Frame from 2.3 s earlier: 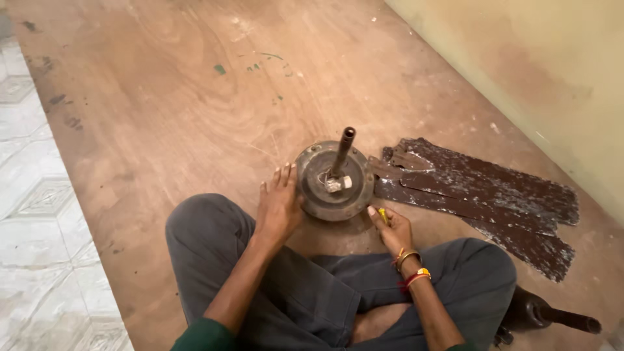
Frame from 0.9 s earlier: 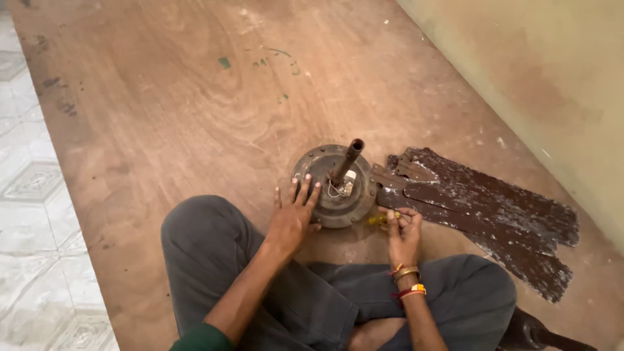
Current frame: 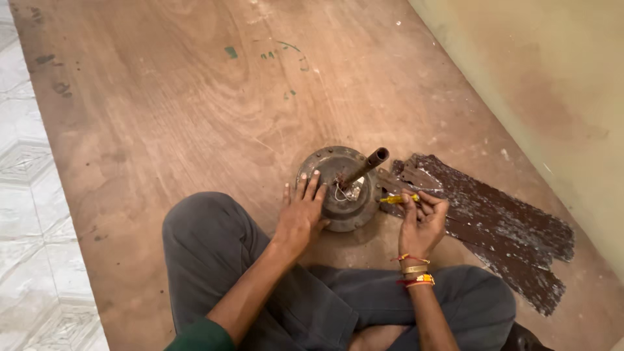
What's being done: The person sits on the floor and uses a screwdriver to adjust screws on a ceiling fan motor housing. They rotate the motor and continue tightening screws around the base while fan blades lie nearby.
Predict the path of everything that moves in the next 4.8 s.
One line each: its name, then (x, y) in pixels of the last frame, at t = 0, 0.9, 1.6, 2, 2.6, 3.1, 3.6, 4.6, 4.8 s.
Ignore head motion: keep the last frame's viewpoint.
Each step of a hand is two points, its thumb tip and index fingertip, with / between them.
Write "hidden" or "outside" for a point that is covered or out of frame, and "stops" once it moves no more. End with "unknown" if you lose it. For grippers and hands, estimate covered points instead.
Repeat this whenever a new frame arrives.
yellow screwdriver: (396, 199) (390, 194) (394, 192) (392, 194) (391, 192) (388, 193) (392, 195) (394, 184) (390, 182)
right hand: (408, 197)/(420, 195) (395, 186)/(402, 188) (404, 187)/(410, 172) (395, 189)/(400, 175) (393, 190)/(396, 173) (390, 190)/(395, 173) (393, 193)/(403, 173) (402, 178)/(408, 168) (396, 179)/(402, 170)

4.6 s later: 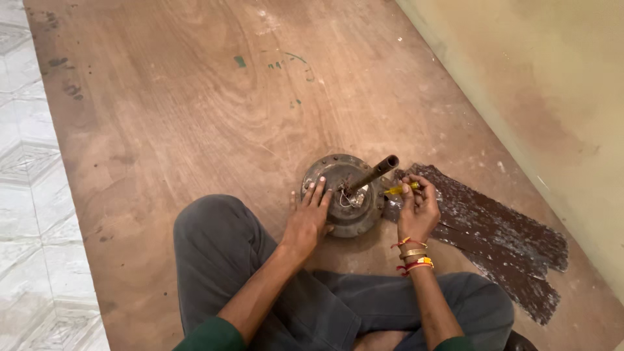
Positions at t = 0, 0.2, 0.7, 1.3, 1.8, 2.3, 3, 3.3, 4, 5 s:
right hand: (406, 185)/(411, 176) (399, 185)/(406, 177) (398, 179)/(399, 171) (397, 181)/(399, 164) (393, 187)/(397, 173) (392, 182)/(395, 172) (388, 188)/(391, 173) (394, 186)/(397, 169) (409, 183)/(417, 167) (383, 199)/(384, 189)

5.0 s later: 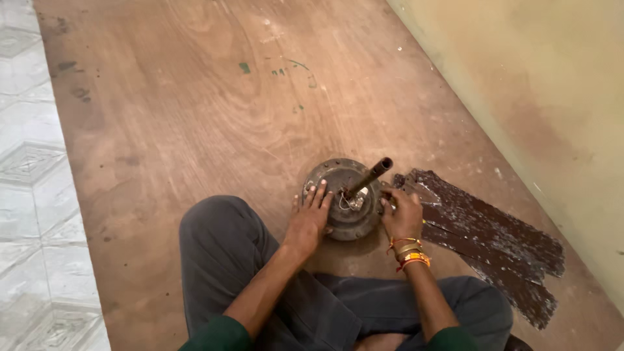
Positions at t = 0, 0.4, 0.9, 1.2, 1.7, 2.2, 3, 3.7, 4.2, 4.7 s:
yellow screwdriver: (394, 203) (404, 207) (391, 202) (394, 203) (394, 203) (392, 203) (389, 203) (392, 202) (388, 204) (395, 241)
right hand: (384, 201)/(385, 192) (382, 199)/(381, 189) (382, 200)/(385, 199) (384, 198)/(387, 196) (380, 200)/(386, 198) (381, 199)/(384, 196) (389, 205)/(381, 196) (383, 199)/(388, 189) (389, 208)/(380, 196) (384, 240)/(386, 235)

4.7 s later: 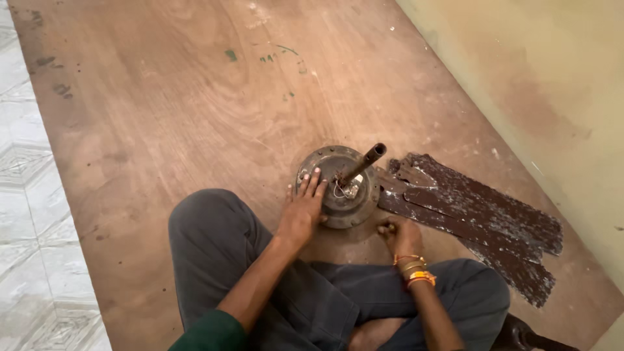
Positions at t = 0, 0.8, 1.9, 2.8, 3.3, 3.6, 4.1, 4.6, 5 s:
yellow screwdriver: (390, 229) (382, 205) (384, 206) (391, 209) (387, 208) (392, 205) (390, 207) (389, 209) (410, 210)
right hand: (379, 229)/(381, 223) (375, 204)/(374, 193) (372, 202)/(379, 197) (373, 203)/(376, 196) (381, 209)/(375, 196) (374, 199)/(380, 197) (377, 202)/(378, 198) (374, 203)/(376, 197) (383, 211)/(374, 198)

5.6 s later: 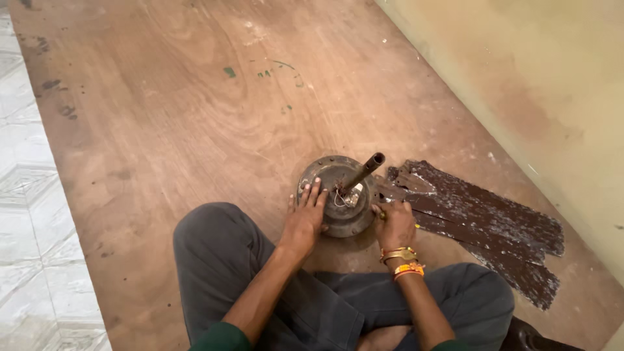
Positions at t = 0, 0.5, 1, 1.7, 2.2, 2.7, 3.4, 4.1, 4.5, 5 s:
yellow screwdriver: (390, 216) (388, 214) (387, 247) (350, 286) (361, 294) (408, 224) (419, 201) (422, 205) (424, 208) (391, 205)
worn brown fan blade: (485, 205) (485, 205) (485, 205) (485, 205) (485, 205) (485, 205) (483, 204) (472, 211) (462, 221) (463, 219)
small dark screw: hidden (376, 208) (398, 217) (350, 252) hidden hidden (384, 240) stops
left hand: (324, 229)/(324, 190) (324, 227)/(324, 189) (322, 229)/(322, 190) (360, 253)/(365, 243) (360, 264)/(367, 250) (345, 236)/(348, 213) (333, 240)/(335, 225) (320, 223)/(302, 188) (322, 229)/(302, 193) (324, 235)/(301, 193)
right hand: (374, 210)/(377, 205) (380, 211)/(378, 203) (402, 225)/(398, 219) (361, 257)/(354, 256) (366, 262)/(357, 262) (395, 229)/(397, 225) (404, 203)/(412, 187) (396, 199)/(399, 180) (379, 211)/(385, 190) (380, 208)/(380, 192)

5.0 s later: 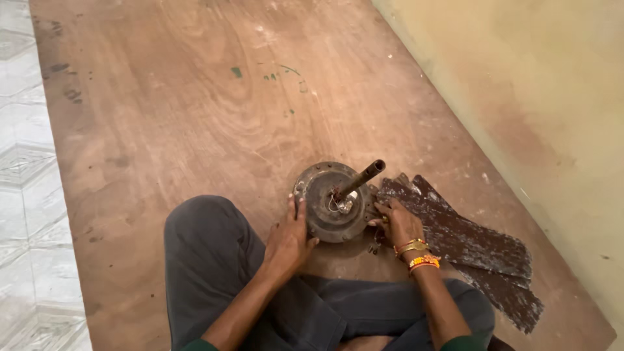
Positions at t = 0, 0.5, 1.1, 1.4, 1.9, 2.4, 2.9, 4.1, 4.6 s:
yellow screwdriver: (386, 218) (387, 216) (389, 214) (390, 213) (392, 213) (390, 214) (389, 219) (406, 277) (397, 230)
left hand: (317, 240)/(299, 196) (315, 244)/(300, 200) (312, 251)/(299, 204) (311, 252)/(300, 204) (313, 248)/(302, 202) (311, 252)/(300, 205) stops
right hand: (375, 219)/(377, 204) (375, 218)/(383, 207) (371, 222)/(383, 207) (372, 222)/(381, 206) (374, 223)/(382, 205) (374, 221)/(381, 205) (371, 223)/(379, 205) (375, 253)/(374, 253) (381, 226)/(384, 220)

